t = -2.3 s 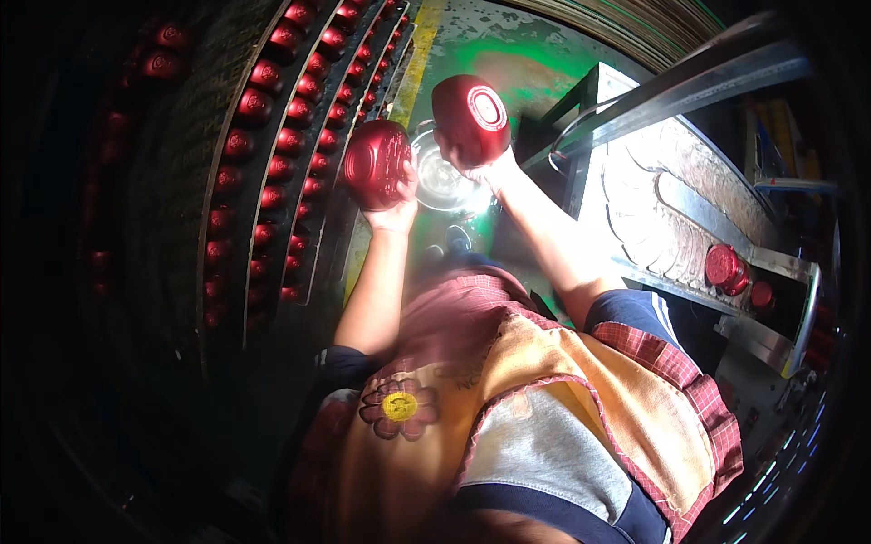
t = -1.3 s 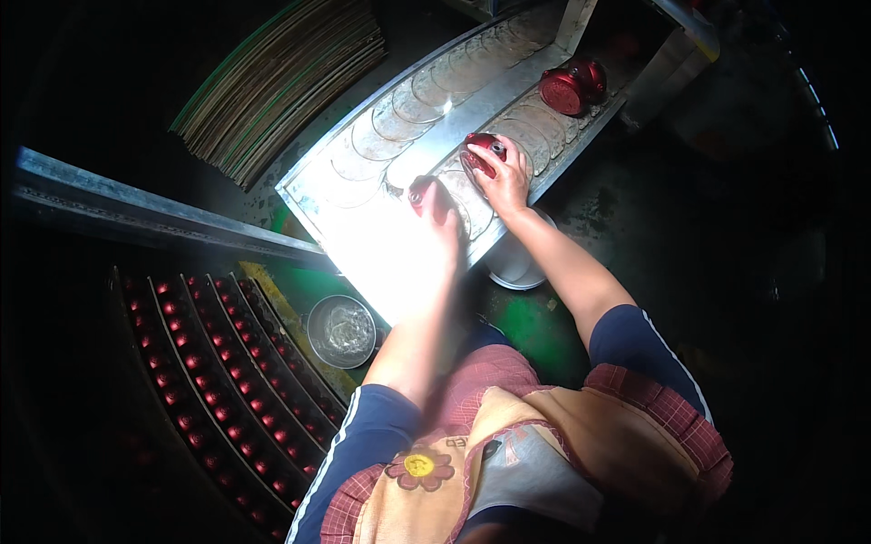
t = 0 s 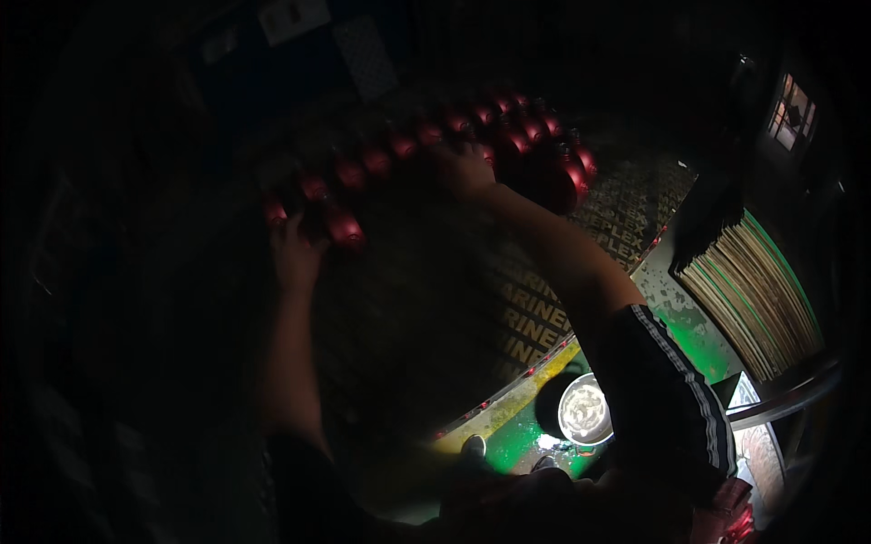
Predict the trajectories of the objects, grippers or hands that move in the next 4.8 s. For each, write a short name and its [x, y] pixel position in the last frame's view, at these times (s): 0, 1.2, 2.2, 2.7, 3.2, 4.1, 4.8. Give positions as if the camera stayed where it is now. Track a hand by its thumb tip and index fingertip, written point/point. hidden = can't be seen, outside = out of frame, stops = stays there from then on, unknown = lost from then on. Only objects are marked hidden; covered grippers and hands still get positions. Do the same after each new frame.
round red bottle: [308, 224] [659, 403] hidden hidden hidden hidden hidden
round red bottle: [464, 154] [730, 424] hidden hidden hidden hidden hidden
round red bottle: hidden hidden hidden hidden hidden [607, 266] [622, 376]
round red bottle: hidden hidden hidden hidden hidden [670, 255] [699, 400]
left hand: [317, 241]/[297, 213] [609, 385]/[630, 386] [711, 525]/[732, 511] [702, 492]/[707, 488] [540, 269]/[529, 234] [569, 291]/[560, 243] [616, 382]/[636, 370]
right hand: [442, 179]/[433, 149] [683, 411]/[681, 403] [728, 519]/[741, 513] [706, 509]/[717, 500] [691, 306]/[699, 278] [692, 257]/[684, 236] [705, 403]/[698, 383]

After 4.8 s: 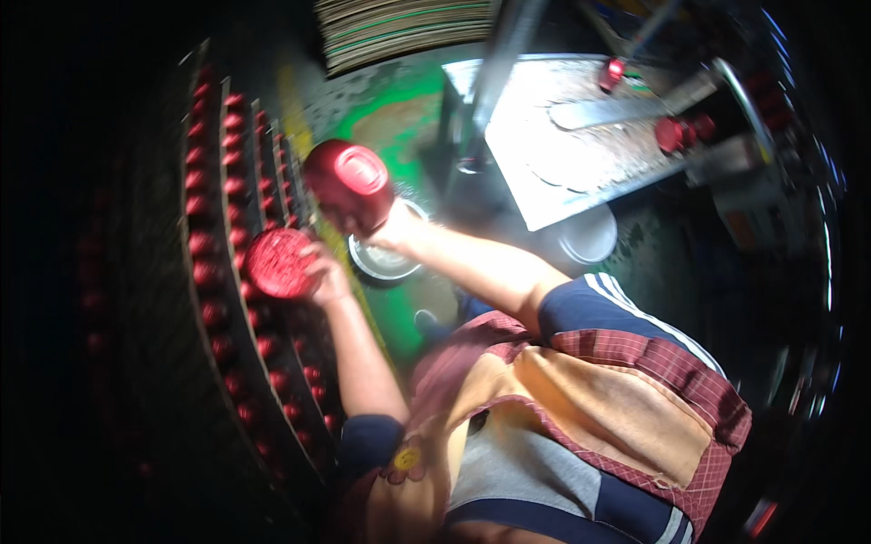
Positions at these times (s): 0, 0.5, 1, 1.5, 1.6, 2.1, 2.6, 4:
round red bottle: [282, 262] [464, 223] [597, 142] [614, 149] stops
round red bottle: [348, 186] [589, 191] [626, 141] [636, 146] stops
round red bottle: [140, 474] [140, 474] [140, 474] [140, 474] [140, 474] [140, 474] [133, 464] [340, 266]
round red bottle: [91, 344] [91, 344] [91, 344] [91, 344] [91, 344] [91, 344] [90, 335] [462, 202]
left hand: [293, 264]/[297, 233] [437, 222]/[426, 197] [604, 169]/[605, 141] [533, 206]/[531, 187] [460, 245]/[455, 227] [147, 464]/[129, 470] [147, 452]/[125, 455] [322, 280]/[342, 249]
right hand: [361, 177]/[332, 176] [605, 185]/[601, 171] [614, 153]/[623, 135] [601, 184]/[602, 171] [535, 204]/[532, 190] [128, 332]/[100, 324] [104, 345]/[85, 343] [476, 188]/[449, 184]

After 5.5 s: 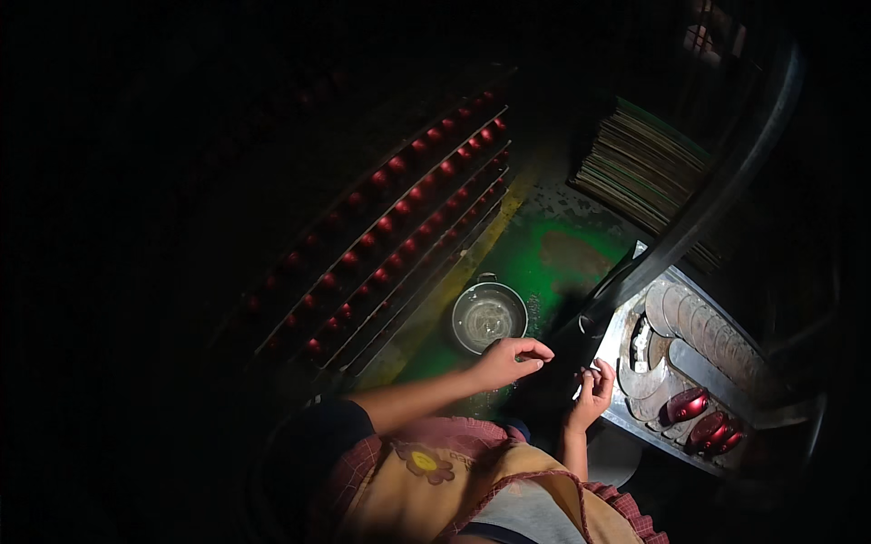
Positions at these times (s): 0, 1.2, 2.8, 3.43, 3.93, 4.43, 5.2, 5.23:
round red bottle: hidden [165, 175] [439, 261] [574, 347] [633, 377] [744, 447] stops
round red bottle: hidden [186, 162] [506, 253] [651, 414] [680, 401] [752, 455] stops
left hand: [541, 365]/[551, 356] [185, 197]/[170, 185] [426, 250]/[457, 245] [597, 344]/[605, 318] [658, 420]/[677, 401] [548, 345]/[558, 339] [221, 150]/[212, 143] [223, 148]/[213, 143]
right hand: [589, 373]/[597, 360] [187, 187]/[182, 174] [513, 251]/[498, 238] [665, 416]/[686, 407] [678, 404]/[694, 395] [642, 378]/[650, 366] [237, 134]/[231, 120] [234, 133]/[229, 119]

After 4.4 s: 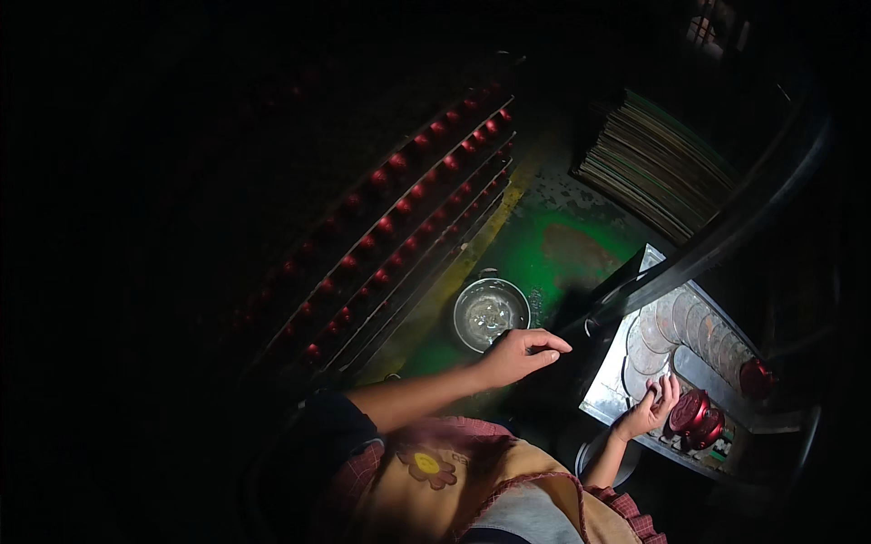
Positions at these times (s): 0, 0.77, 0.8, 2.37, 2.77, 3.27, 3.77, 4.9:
round red bottle: hidden [205, 159] [205, 161] [448, 253] [451, 260] [610, 376] [683, 405] hidden
round red bottle: hidden [241, 123] [243, 125] [520, 261] [541, 273] [683, 438] [717, 421] hidden
left hand: [556, 357]/[567, 350] [211, 144]/[202, 137] [212, 142]/[204, 136] [432, 243]/[465, 237] [440, 252]/[479, 248] [610, 366]/[627, 338] [673, 441]/[700, 418] [218, 149]/[210, 133]
right hand: [654, 389]/[664, 377] [225, 126]/[220, 112] [222, 125]/[219, 112] [540, 255]/[525, 243] [560, 271]/[549, 253] [681, 439]/[698, 434] [699, 419]/[717, 408] [278, 114]/[269, 98]

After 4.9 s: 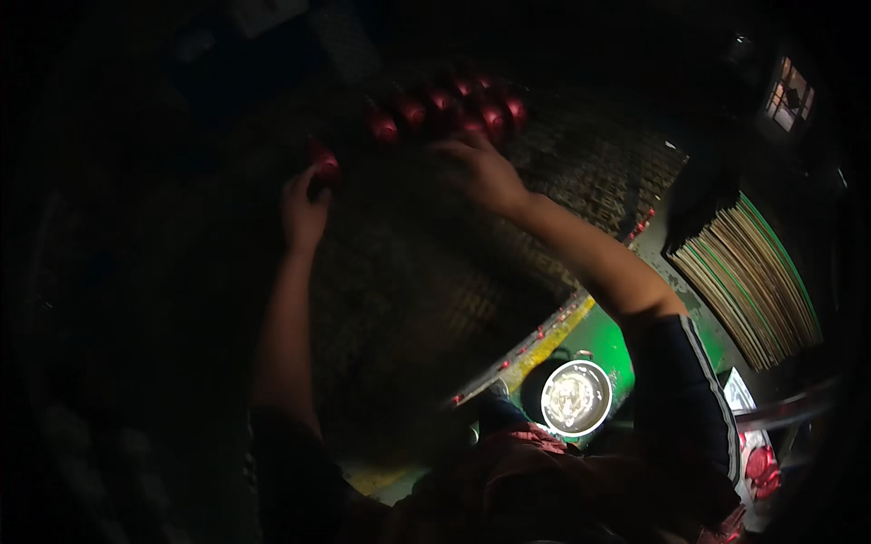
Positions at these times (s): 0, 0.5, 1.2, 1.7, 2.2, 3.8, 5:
round red bottle: [324, 166] [326, 172] [542, 349] [571, 353] [642, 437] [725, 523] hidden
round red bottle: [382, 126] [384, 132] [639, 343] [654, 371] [686, 519] [738, 520] hidden
left hand: [328, 191]/[317, 163] [333, 176]/[314, 151] [522, 346]/[559, 337] [561, 348]/[588, 344] [638, 423]/[648, 402] [725, 519]/[731, 513] [702, 502]/[710, 494]
right hand: [453, 182]/[441, 149] [373, 148]/[360, 124] [653, 342]/[639, 322] [662, 369]/[657, 353] [686, 523]/[703, 511] unknown

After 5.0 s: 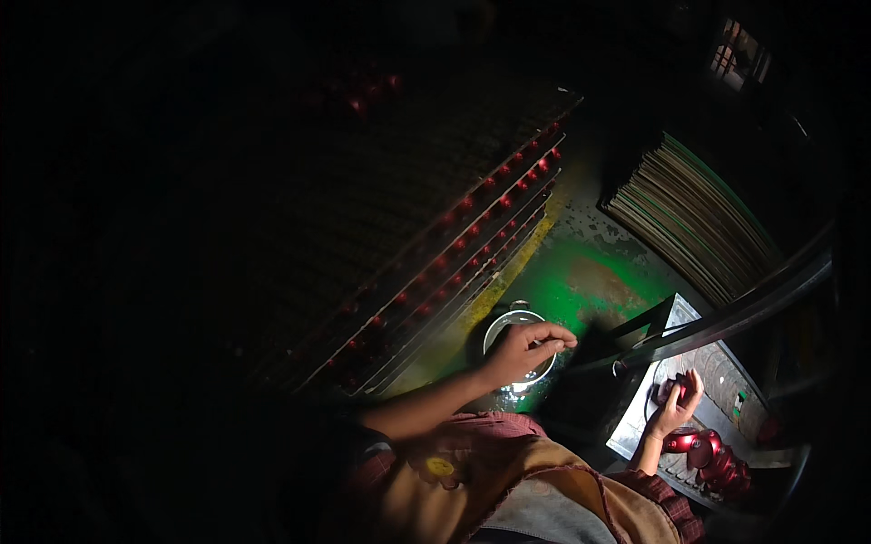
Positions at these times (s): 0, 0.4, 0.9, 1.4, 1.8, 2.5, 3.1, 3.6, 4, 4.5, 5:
round red bottle: hidden [343, 101] [355, 98] [342, 124] [413, 230] [482, 267] [664, 399] [677, 433] [675, 416] hidden hidden
round red bottle: hidden [376, 77] [390, 80] [435, 92] [505, 226] [560, 314] [682, 436] [687, 444] [697, 420] hidden hidden
left hand: [558, 345]/[569, 339] [338, 157]/[331, 134] [368, 105]/[353, 90] [340, 135]/[330, 119] [389, 216]/[419, 214] [466, 259]/[498, 267] [644, 409]/[666, 388] [644, 448]/[667, 434] [543, 343]/[556, 342] [372, 205]/[379, 203] [355, 212]/[362, 211]
right hand: [682, 383]/[696, 372] [490, 142]/[477, 115] [382, 87]/[375, 77] [450, 98]/[461, 78] [534, 230]/[522, 219] [573, 320]/[563, 305] [673, 433]/[689, 429] [677, 443]/[696, 437] [681, 439]/[695, 431] [655, 220]/[662, 197] [546, 44]/[540, 36]

